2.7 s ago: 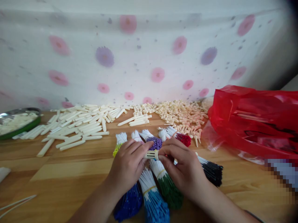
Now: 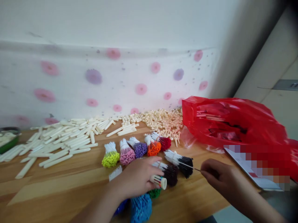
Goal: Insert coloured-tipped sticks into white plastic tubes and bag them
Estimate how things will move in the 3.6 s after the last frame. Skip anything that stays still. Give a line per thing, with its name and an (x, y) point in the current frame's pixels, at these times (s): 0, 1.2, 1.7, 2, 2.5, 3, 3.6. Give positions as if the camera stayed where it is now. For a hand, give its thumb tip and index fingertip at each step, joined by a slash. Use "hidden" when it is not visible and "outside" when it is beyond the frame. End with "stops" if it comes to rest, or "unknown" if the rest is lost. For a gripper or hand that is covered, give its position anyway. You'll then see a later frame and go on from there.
white slotted plastic tube: (159, 181) (127, 160) (128, 163) (129, 164) (132, 163) (131, 156) (133, 153)
dark purple-tipped stick: (190, 167) (137, 150) (136, 158) (134, 159) (133, 161) hidden hidden
left hand: (156, 180)/(163, 173) (134, 153)/(136, 154) (137, 155)/(137, 157) (137, 155)/(138, 158) (136, 158)/(138, 155) (135, 160)/(136, 149) (134, 154)/(132, 149)
right hand: (200, 171)/(202, 176) (142, 147)/(138, 147) (147, 173)/(142, 163) (140, 167)/(131, 166) (140, 167)/(131, 159) (142, 156)/(137, 157) (139, 152)/(135, 154)

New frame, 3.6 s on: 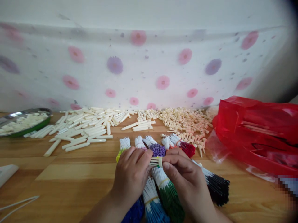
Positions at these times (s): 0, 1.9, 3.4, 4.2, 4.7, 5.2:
white slotted plastic tube: (155, 162) hidden (143, 169) (147, 169) (147, 170) (149, 166)
black-tipped stick: hidden hidden hidden hidden (165, 186) (163, 175)
right hand: (164, 163)/(160, 165) (223, 180)/(221, 179) unknown

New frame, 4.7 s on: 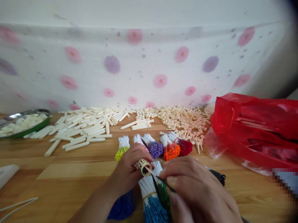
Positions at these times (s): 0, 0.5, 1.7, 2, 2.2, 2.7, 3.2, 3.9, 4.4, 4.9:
white slotted plastic tube: (144, 166) (146, 162) (150, 155) (147, 154) (145, 147) (142, 143) (142, 152) (147, 162) stops
black-tipped stick: (157, 178) (157, 169) hidden hidden hidden hidden hidden hidden hidden hidden
cream plastic plunger cap: hidden hidden hidden hidden hidden hidden hidden (164, 174) (155, 168) (155, 167)
left hand: (153, 163)/(153, 166) (153, 163)/(153, 161) (149, 157)/(148, 150) (148, 157)/(149, 149) (147, 152)/(146, 148) (146, 148)/(147, 146) (147, 156)/(152, 151) (151, 165)/(155, 162) (153, 167)/(157, 163) (154, 170)/(160, 160)
right hand: (171, 183)/(168, 188) (165, 175)/(160, 174) (158, 152)/(157, 160) (157, 157)/(153, 163) (176, 143)/(170, 144) (195, 143)/(196, 142) (194, 142)/(196, 139) (166, 182)/(165, 175) (155, 174)/(152, 167) (160, 176)/(152, 167)

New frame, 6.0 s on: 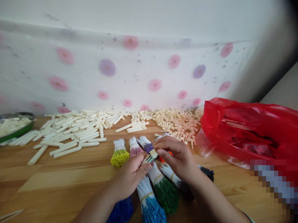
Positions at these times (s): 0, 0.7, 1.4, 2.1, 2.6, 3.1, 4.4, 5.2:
white slotted plastic tube: (149, 159) (150, 158) (150, 159) (150, 159) (149, 160) (148, 160) (147, 166) (147, 162)
cream plastic plunger cap: (155, 152) (156, 152) (157, 153) (155, 151) (155, 149) (156, 140) stops
left hand: (152, 163)/(152, 164) (150, 163)/(150, 165) (151, 162)/(153, 163) (151, 160)/(152, 167) (153, 161)/(155, 164) (152, 160)/(151, 171) (148, 158)/(153, 174) (146, 160)/(150, 177)
right hand: (157, 150)/(154, 153) (157, 149)/(165, 159) (159, 152)/(157, 155) (155, 148)/(158, 156) (154, 145)/(157, 150) (156, 147)/(157, 139) (154, 149)/(154, 130) (153, 160)/(156, 133)

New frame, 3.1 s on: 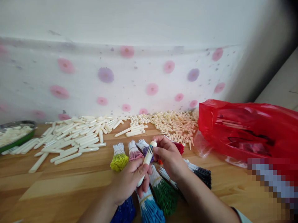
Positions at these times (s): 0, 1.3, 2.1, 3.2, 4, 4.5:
white slotted plastic tube: (146, 164) (145, 168) (145, 165) (230, 118) hidden hidden
left hand: (150, 162)/(150, 174) (145, 161)/(151, 176) (143, 163)/(148, 179) (142, 154)/(142, 157) (130, 146)/(132, 150) (132, 151)/(134, 155)
right hand: (153, 150)/(154, 142) (150, 152)/(151, 134) (150, 163)/(152, 137) (226, 117)/(228, 114) (186, 144)/(186, 140) (141, 135)/(141, 131)

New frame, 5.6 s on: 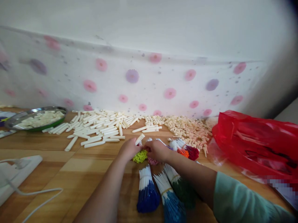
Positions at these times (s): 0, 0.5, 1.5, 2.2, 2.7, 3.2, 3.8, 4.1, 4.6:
white slotted plastic tube: (139, 139) (139, 140) (158, 148) (166, 162) (169, 165) (173, 153) (173, 152) (173, 151) (170, 149)
yellow-tipped stick: hidden hidden (168, 160) (179, 162) (191, 165) (182, 154) hidden hidden hidden
left hand: (142, 145)/(139, 144) (142, 146)/(141, 143) (169, 155)/(167, 163) (178, 161)/(172, 165) (178, 162)/(173, 167) (172, 156)/(171, 149) (171, 154)/(168, 148) (171, 153)/(168, 148) (166, 149)/(164, 145)
right hand: (143, 153)/(145, 151) (144, 151)/(145, 149) (177, 153)/(176, 149) unknown

